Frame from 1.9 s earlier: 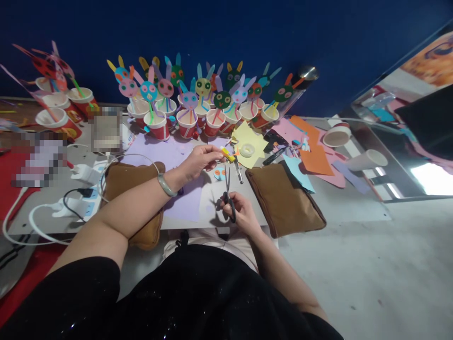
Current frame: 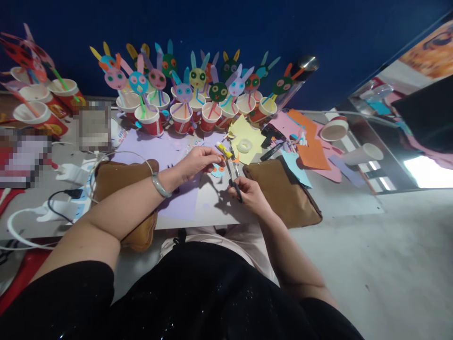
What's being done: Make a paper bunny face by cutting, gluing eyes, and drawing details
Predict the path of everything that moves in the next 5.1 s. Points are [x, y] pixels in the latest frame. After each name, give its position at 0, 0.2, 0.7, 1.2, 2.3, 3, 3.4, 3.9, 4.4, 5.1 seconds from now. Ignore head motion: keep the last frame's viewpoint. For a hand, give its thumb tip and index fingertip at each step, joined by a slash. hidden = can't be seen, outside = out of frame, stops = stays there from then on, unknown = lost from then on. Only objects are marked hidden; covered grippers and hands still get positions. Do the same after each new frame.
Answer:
black-handled scissors: [234, 176] [233, 174] [233, 174] [234, 174] [252, 155] [253, 156] [249, 159] [248, 178] [251, 182] [246, 180]
left hand: [221, 159]/[220, 161] [222, 159]/[220, 161] [221, 160]/[220, 161] [222, 159]/[220, 161] [228, 164]/[227, 170] [230, 167]/[223, 167] [226, 166]/[222, 167] [224, 168]/[221, 166] [225, 175]/[221, 173] [224, 177]/[222, 176]
right hand: [222, 189]/[233, 191] [222, 189]/[233, 191] [222, 189]/[234, 191] [223, 188]/[235, 191] [226, 165]/[241, 166] [226, 162]/[238, 166] [225, 167]/[236, 168] [240, 191]/[254, 185] [249, 195]/[263, 188] [249, 195]/[267, 187]

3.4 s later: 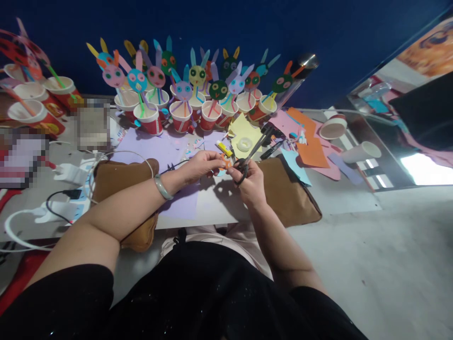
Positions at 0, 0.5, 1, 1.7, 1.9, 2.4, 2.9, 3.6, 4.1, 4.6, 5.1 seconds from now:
black-handled scissors: [250, 158] [249, 176] [252, 180] [247, 179] [247, 179] [252, 155] [248, 150] [249, 149] [249, 149] [248, 163] [238, 178]
left hand: [227, 164]/[223, 166] [225, 167]/[222, 165] [226, 174]/[222, 171] [225, 176]/[223, 175] [225, 175]/[222, 174] [224, 163]/[223, 164] [224, 158]/[222, 161] [227, 164]/[223, 166] [229, 165]/[223, 166] [225, 162]/[223, 162] [225, 161]/[222, 162]
right hand: [226, 166]/[237, 167] [241, 189]/[255, 184] [250, 194]/[264, 187] [250, 193]/[268, 185] [249, 193]/[267, 186] [231, 172]/[243, 168] [224, 162]/[237, 160] [226, 162]/[239, 160] [225, 161]/[238, 160] [229, 177]/[241, 173] [227, 195]/[239, 188]

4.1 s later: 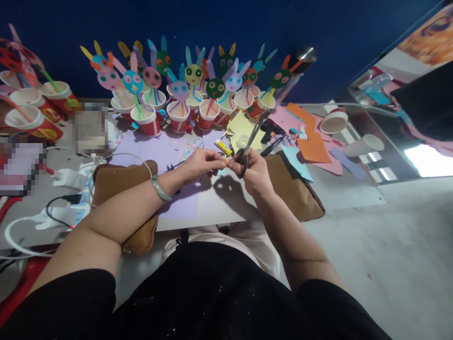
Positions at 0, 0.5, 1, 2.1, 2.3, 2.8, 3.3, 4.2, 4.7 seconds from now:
black-handled scissors: [248, 147] [247, 161] [238, 177] [257, 149] [257, 149] [258, 149] [255, 150] [252, 154] [245, 157]
right hand: [224, 160]/[237, 158] [229, 177]/[241, 172] [228, 194]/[240, 187] [226, 163]/[241, 161] [226, 163]/[241, 160] [227, 162]/[243, 159] [226, 164]/[240, 161] [224, 166]/[238, 163] [224, 170]/[236, 167]

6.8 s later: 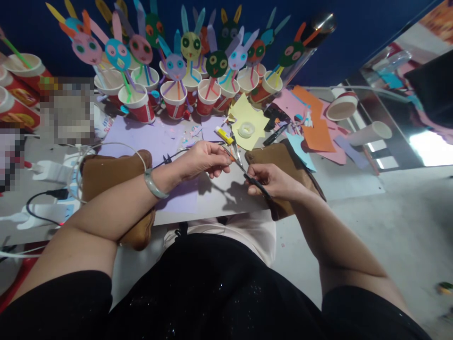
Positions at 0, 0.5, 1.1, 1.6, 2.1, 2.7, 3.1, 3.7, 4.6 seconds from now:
black-handled scissors: [243, 170] [242, 170] [241, 169] [240, 168] [238, 167] [237, 166] [237, 167] [244, 159] [260, 136]
left hand: [232, 162]/[230, 162] [232, 161]/[229, 162] [231, 161]/[228, 161] [232, 159]/[230, 160] [232, 158]/[228, 159] [232, 157]/[225, 159] [232, 158]/[225, 160] [232, 155]/[227, 157] [230, 153]/[227, 158]
right hand: [244, 195]/[256, 183] [244, 193]/[255, 183] [241, 192]/[251, 184] [240, 190]/[248, 185] [237, 188]/[244, 185] [235, 187]/[242, 186] [233, 187]/[243, 186] [231, 176]/[243, 178] [228, 155]/[243, 150]

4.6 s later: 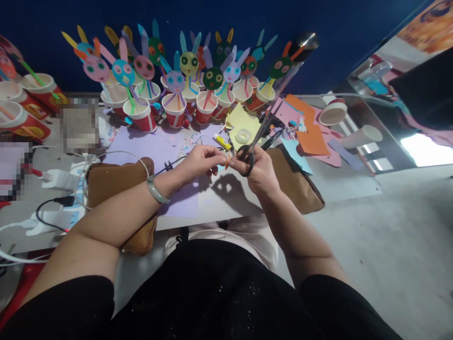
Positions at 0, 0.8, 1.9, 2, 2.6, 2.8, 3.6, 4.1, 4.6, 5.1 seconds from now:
black-handled scissors: [255, 143] [260, 142] [259, 142] [259, 142] [248, 154] [235, 169] [237, 174] stops
right hand: [226, 161]/[240, 155] [230, 157]/[244, 157] [228, 161]/[242, 157] [227, 161]/[242, 157] [231, 165]/[237, 166] [228, 188]/[233, 181] [234, 198]/[244, 187] stops

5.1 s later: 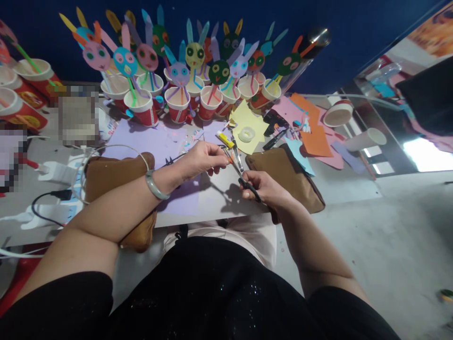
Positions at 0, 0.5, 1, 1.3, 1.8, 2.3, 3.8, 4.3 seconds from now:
small orange paper piece: [230, 159] [230, 158] [229, 157] [229, 156] [229, 156] [230, 156] [220, 143] [219, 143]
left hand: [229, 162]/[225, 164] [228, 161]/[225, 163] [228, 159]/[224, 162] [228, 159]/[225, 161] [228, 157]/[225, 160] [228, 157]/[225, 160] [220, 142]/[221, 145] [220, 143]/[220, 145]
right hand: [238, 196]/[246, 189] [238, 195]/[245, 188] [235, 192]/[242, 188] [231, 191]/[239, 188] [230, 188]/[237, 187] [228, 185]/[238, 188] unknown

